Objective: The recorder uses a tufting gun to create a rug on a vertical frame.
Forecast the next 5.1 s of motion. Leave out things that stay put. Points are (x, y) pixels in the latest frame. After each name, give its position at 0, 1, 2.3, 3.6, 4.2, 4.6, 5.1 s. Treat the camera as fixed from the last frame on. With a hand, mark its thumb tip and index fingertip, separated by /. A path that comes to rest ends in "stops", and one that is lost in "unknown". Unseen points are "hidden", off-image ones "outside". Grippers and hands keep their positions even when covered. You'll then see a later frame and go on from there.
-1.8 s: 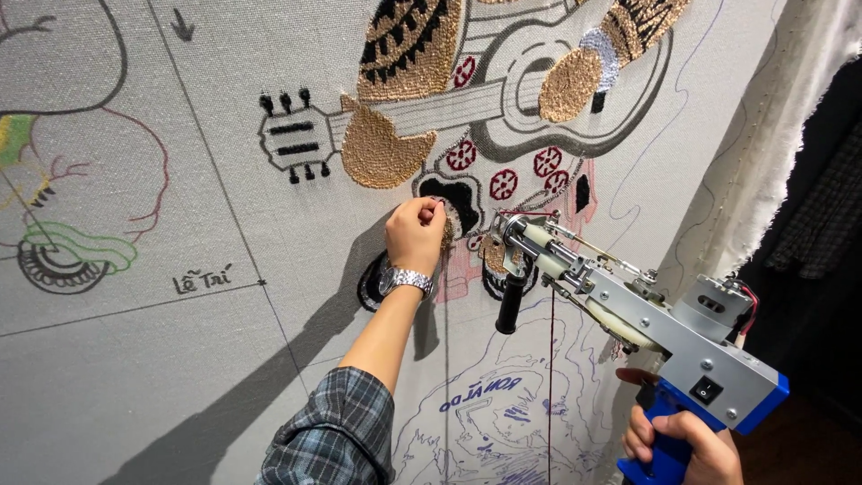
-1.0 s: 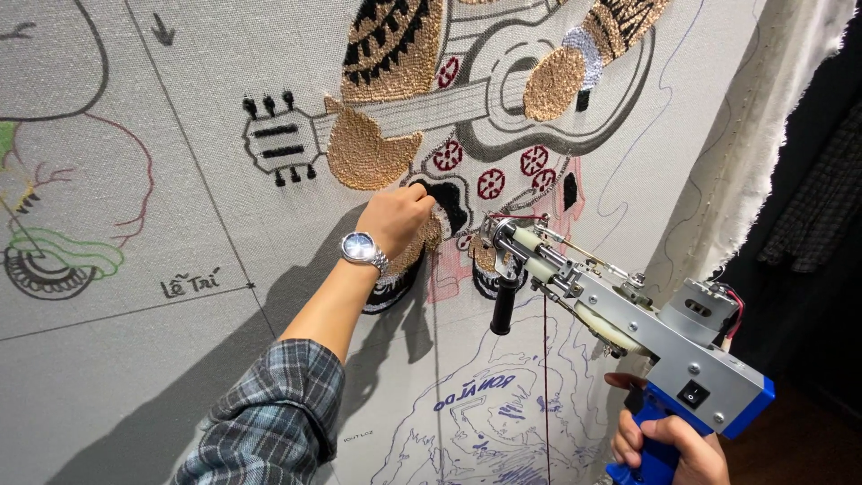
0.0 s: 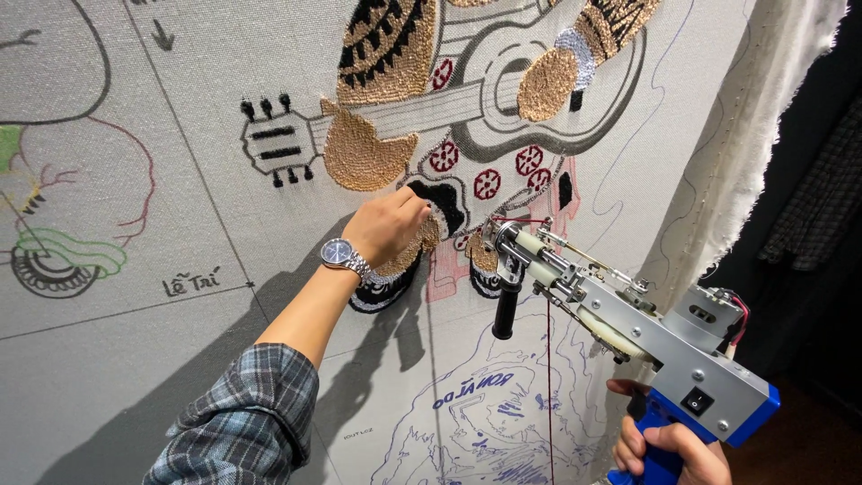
blue and silver tufting gun: (638, 330) (641, 330) (627, 325) (592, 289) (588, 282) (569, 266) (538, 259)
left hand: (425, 210)/(418, 210) (432, 213)/(426, 215) (460, 255)/(451, 260) (509, 285)/(505, 289) (508, 280)/(505, 283) (500, 262)/(495, 266) (482, 249)/(483, 252)
right hand: (660, 435)/(625, 389) (664, 434)/(632, 392) (652, 432)/(625, 389) (612, 370)/(586, 349) (609, 361)/(581, 342) (582, 343)/(557, 320) (538, 330)/(533, 318)

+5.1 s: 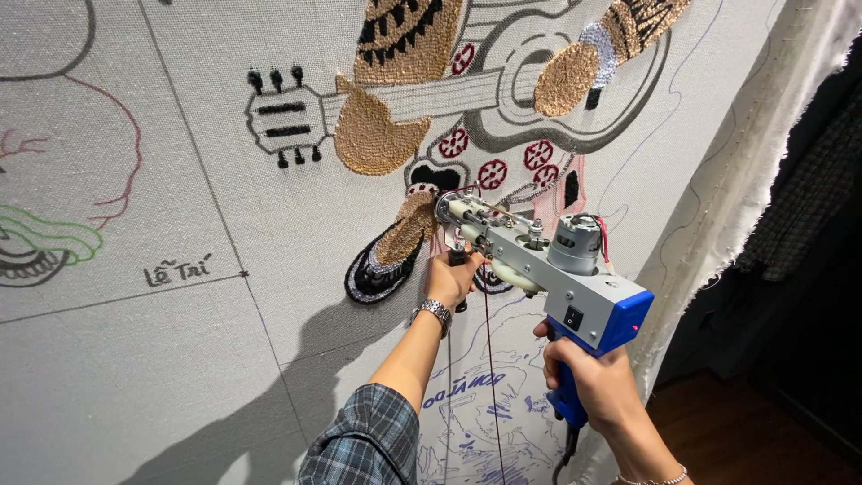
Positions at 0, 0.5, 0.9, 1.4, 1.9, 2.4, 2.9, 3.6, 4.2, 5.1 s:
blue and silver tufting gun: (544, 267) (544, 266) (551, 266) (551, 264) (600, 280) (613, 288) (599, 285) (581, 273) (554, 264) (582, 269)
left hand: (480, 253)/(481, 257) (482, 250)/(478, 254) (486, 251)/(477, 256) (485, 253)/(480, 249) (515, 270)/(498, 273) (521, 277)/(520, 281) (515, 286)/(509, 291) (511, 273)/(500, 279) (494, 256)/(484, 256) (504, 263)/(505, 255)
right hand: (551, 344)/(543, 330) (551, 340)/(547, 330) (559, 341)/(550, 332) (561, 343)/(542, 323) (626, 369)/(594, 343) (642, 378)/(613, 354) (631, 375)/(596, 348) (608, 355)/(580, 332) (565, 338)/(551, 326) (606, 351)/(579, 325)

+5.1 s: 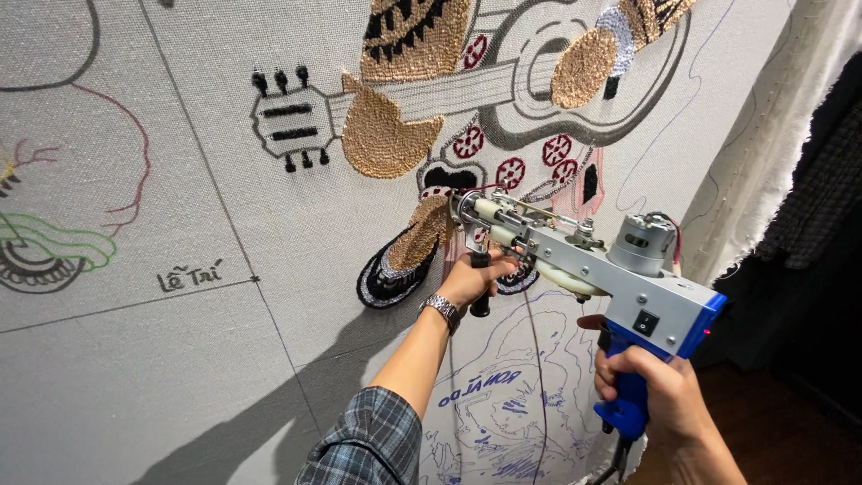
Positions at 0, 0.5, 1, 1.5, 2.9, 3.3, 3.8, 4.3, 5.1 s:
blue and silver tufting gun: (593, 272) (662, 304) (628, 329) (618, 306) (569, 286) (561, 280) (565, 278) (596, 289) (621, 299)
left hand: (512, 266)/(514, 257) (545, 289)/(543, 292) (524, 306)/(523, 312) (530, 293)/(527, 302) (504, 270)/(504, 276) (496, 265)/(494, 266) (495, 261)/(495, 267) (516, 278)/(520, 270) (537, 295)/(532, 295)
right hand: (620, 358)/(590, 330) (695, 402)/(652, 367) (657, 414)/(626, 398) (647, 391)/(615, 374) (586, 367)/(571, 341) (577, 355)/(569, 341) (577, 353)/(565, 345) (620, 371)/(594, 351) (650, 390)/(623, 368)

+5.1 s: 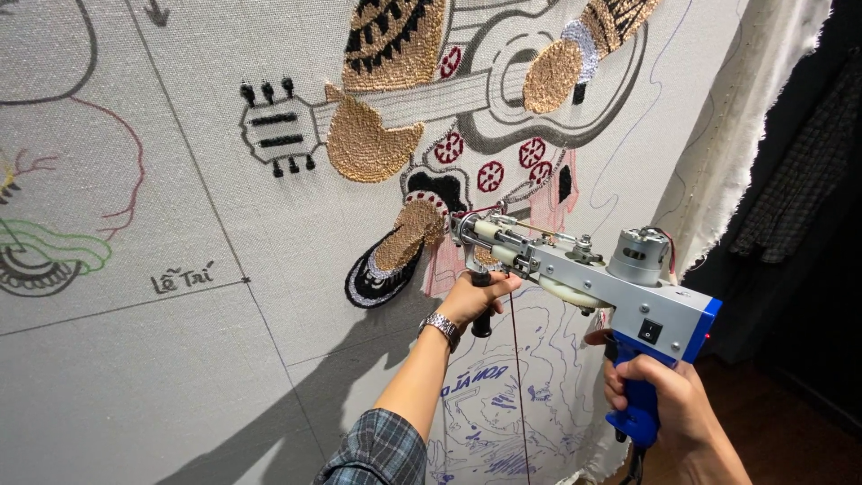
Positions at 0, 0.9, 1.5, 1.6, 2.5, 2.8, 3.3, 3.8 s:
blue and silver tufting gun: (594, 284) (555, 268) (547, 267) (548, 267) (548, 265) (550, 265) (606, 296) (604, 306)
left hand: (517, 285)/(513, 286) (491, 263)/(494, 268) (489, 260)/(490, 265) (492, 261)/(489, 267) (489, 261)/(490, 261) (488, 260)/(487, 262) (516, 282)/(508, 286) (518, 296)/(516, 300)
right hand: (622, 367)/(598, 349) (578, 342)/(557, 323) (566, 338)/(550, 322) (567, 337)/(552, 322) (567, 336)/(555, 326) (570, 337)/(554, 326) (637, 376)/(607, 356) (638, 392)/(604, 365)

